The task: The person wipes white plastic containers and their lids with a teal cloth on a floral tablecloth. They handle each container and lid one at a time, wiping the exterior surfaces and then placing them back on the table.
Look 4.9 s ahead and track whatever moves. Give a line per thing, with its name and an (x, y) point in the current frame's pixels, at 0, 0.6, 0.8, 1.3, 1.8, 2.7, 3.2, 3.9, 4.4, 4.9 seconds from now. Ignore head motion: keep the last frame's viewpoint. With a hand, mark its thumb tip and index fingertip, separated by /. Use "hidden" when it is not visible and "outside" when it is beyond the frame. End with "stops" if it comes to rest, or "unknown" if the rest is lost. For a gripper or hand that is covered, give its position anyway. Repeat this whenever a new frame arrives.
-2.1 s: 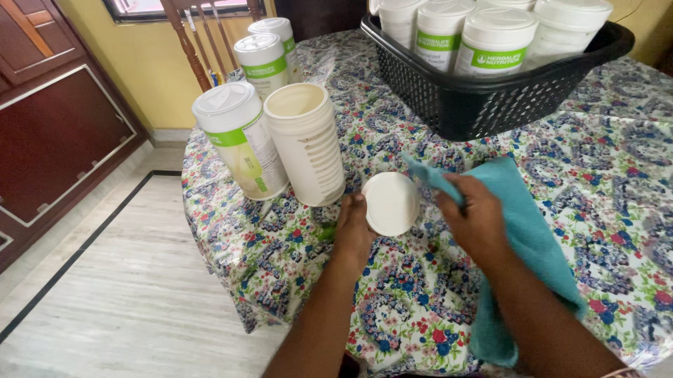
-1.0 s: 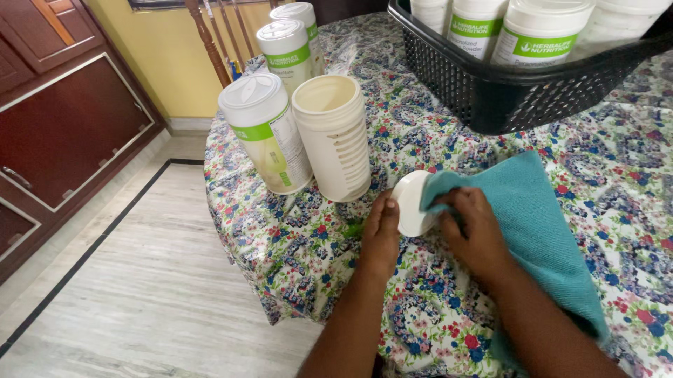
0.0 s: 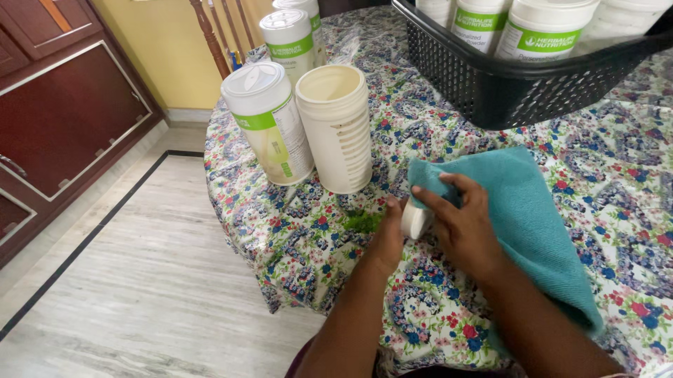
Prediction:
teal cloth: (520, 226) (513, 224) (518, 226) (525, 226) (503, 228) (537, 230) (555, 235) (545, 229) stops
white round lid: (416, 217) (398, 191) (403, 201) (425, 214) (387, 210) (408, 229) (408, 227) (433, 206) (467, 186) (473, 183)
plain white ribbed container: (336, 133) (336, 133) (336, 133) (336, 133) (336, 133) (336, 133) (336, 133) (336, 133) (348, 127) (400, 180)
left hand: (387, 197)/(422, 192) (371, 192)/(377, 177) (370, 189)/(386, 177) (406, 204)/(407, 186) (345, 193)/(371, 176) (365, 195)/(372, 184) (416, 259)/(401, 243) (395, 198)/(393, 187) (373, 151)/(302, 124) (389, 213)/(404, 151)
right hand: (439, 213)/(418, 191) (432, 226)/(419, 226) (448, 209)/(437, 211) (443, 210)/(440, 182) (407, 259)/(394, 225) (426, 230)/(429, 226) (484, 180)/(481, 180) (412, 243)/(452, 171) (434, 218)/(493, 162) (441, 209)/(496, 157)

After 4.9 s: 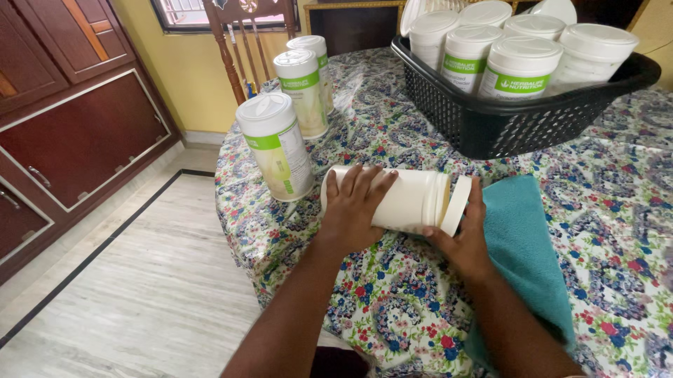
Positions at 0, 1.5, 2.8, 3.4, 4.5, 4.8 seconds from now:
white round lid: (456, 206) (440, 209) (439, 203) (436, 206) (430, 258) (447, 267)
plain white ribbed container: (387, 198) (381, 201) (379, 198) (376, 201) (352, 265) (354, 269)
left hand: (378, 230)/(392, 173) (377, 232)/(391, 174) (372, 229)/(388, 169) (372, 232)/(387, 172) (355, 299)/(360, 221) (355, 306)/(361, 222)
right hand: (427, 229)/(478, 183) (439, 222)/(457, 182) (437, 229)/(455, 185) (438, 225)/(458, 186) (432, 315)/(419, 223) (442, 324)/(438, 231)

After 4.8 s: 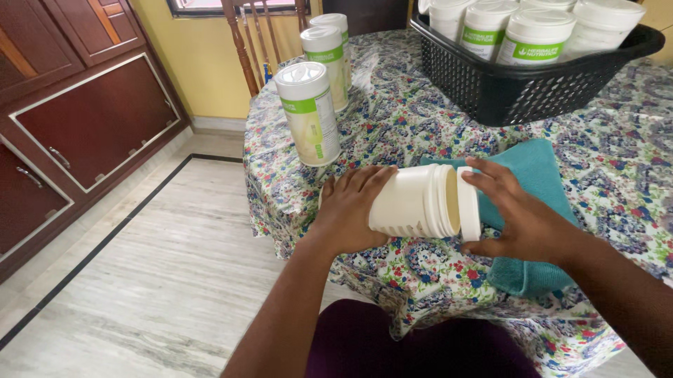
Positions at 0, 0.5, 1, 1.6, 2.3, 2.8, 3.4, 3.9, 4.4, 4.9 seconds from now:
white round lid: (469, 204) (457, 203) (452, 204) (450, 207) (453, 207) (450, 210) (456, 207) (452, 210) (451, 209) (441, 193)
right hand: (464, 255)/(461, 172) (457, 254)/(454, 175) (450, 255)/(450, 174) (443, 220)/(451, 165) (454, 196)/(459, 165) (452, 258)/(446, 189) (459, 259)/(457, 190) (456, 261)/(451, 193) (460, 210)/(461, 170) (485, 183)/(466, 176)

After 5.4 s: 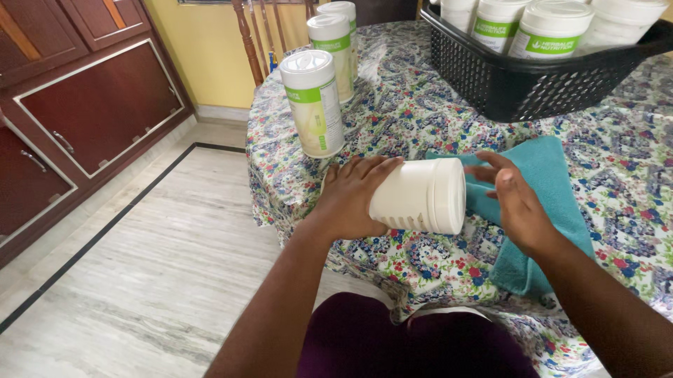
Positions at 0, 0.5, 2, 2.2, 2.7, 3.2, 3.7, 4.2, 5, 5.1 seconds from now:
teal cloth: (547, 200) (547, 200) (547, 200) (547, 200) (547, 200) (547, 200) (547, 200) (566, 206) outside outside
white round lid: (450, 195) (450, 159) (369, 74) stops
plain white ribbed container: (386, 195) (400, 175) (370, 123) stops
green-labelled ShakeMate container: (333, 60) (333, 60) (333, 60) (333, 60) (341, 58) (426, 51) (451, 165) (444, 162) (469, 169) (467, 170)
white round lid: (327, 23) (327, 23) (327, 23) (327, 23) (342, 23) outside (464, 100) (469, 108) (541, 163) (542, 166)
left hand: (385, 233)/(397, 159) (394, 216)/(390, 135) (364, 78)/(336, 52) (367, 83)/(336, 55) (365, 83)/(333, 54) (367, 41)/(343, 3) (480, 164)/(412, 108) (466, 175)/(417, 110) (496, 205)/(517, 129) (493, 207)/(516, 132)
right hand: (506, 172)/(482, 155) (449, 201)/(459, 134) (375, 28)/(372, 11) (354, 56)/(354, 17) (342, 48)/(364, 29) (423, 28)/outside (485, 130)/(498, 96) (587, 192)/(583, 173) (539, 154)/(536, 141) (540, 164)/(534, 142)

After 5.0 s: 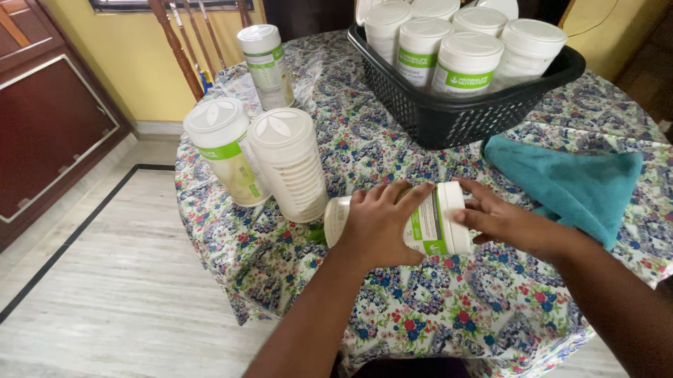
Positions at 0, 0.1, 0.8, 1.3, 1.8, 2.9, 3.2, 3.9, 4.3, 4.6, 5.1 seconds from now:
teal cloth: (573, 187) (573, 187) (573, 187) (573, 187) (573, 187) (573, 187) (573, 187) (575, 187) (569, 205) (500, 240) (494, 242)
green-labelled ShakeMate container: (391, 222) (389, 222) (382, 215) (379, 162) (373, 156) stops
white round lid: (454, 217) (455, 220) (445, 202) (468, 188) (444, 217) (413, 224) (401, 224) (392, 226) (396, 231) (396, 228) (393, 226)
left hand: (417, 260)/(429, 184) (415, 262)/(429, 187) (410, 253)/(409, 169) (400, 176)/(346, 130) (388, 171)/(336, 145) (403, 224)/(402, 212) (390, 223)/(390, 211) (379, 219)/(381, 209) (375, 214)/(382, 207) (385, 223)/(389, 212) (371, 214)/(383, 202)
right hand: (451, 208)/(455, 182) (454, 219)/(453, 184) (474, 189)/(454, 210) (454, 217)/(494, 167) (437, 234)/(470, 203) (477, 221)/(499, 192) (522, 226)/(524, 213) (619, 199)/(611, 194) (481, 211)/(481, 205) (412, 245)/(407, 236) (412, 247)/(411, 232)

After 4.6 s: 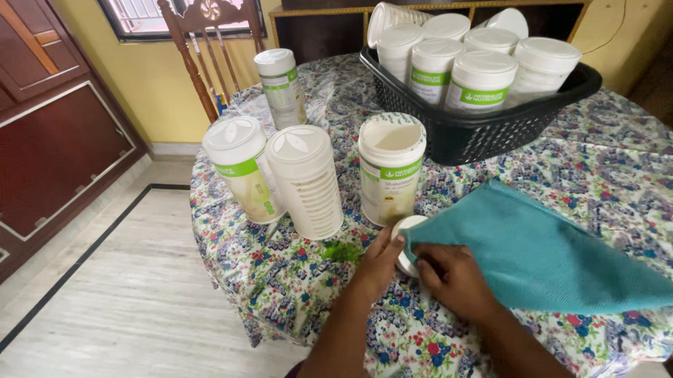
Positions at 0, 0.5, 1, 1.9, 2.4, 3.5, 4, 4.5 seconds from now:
teal cloth: (526, 252) (520, 254) (512, 257) (473, 247) (479, 256) (508, 261) (512, 259) (513, 257)
white round lid: (412, 244) (410, 241) (414, 247) (397, 241) (392, 241) (427, 251) stops
left hand: (400, 239)/(403, 228) (385, 230)/(396, 218) (399, 242)/(408, 226) (381, 238)/(386, 225) (375, 233)/(380, 222) (426, 284)/(417, 270) (420, 282)/(419, 255) (421, 280)/(421, 255)
right hand: (430, 261)/(423, 252) (429, 263)/(427, 247) (431, 251)/(434, 217) (408, 277)/(395, 240) (402, 281)/(395, 246) (454, 247)/(443, 221) (443, 253)/(431, 226) (447, 255)/(438, 226)

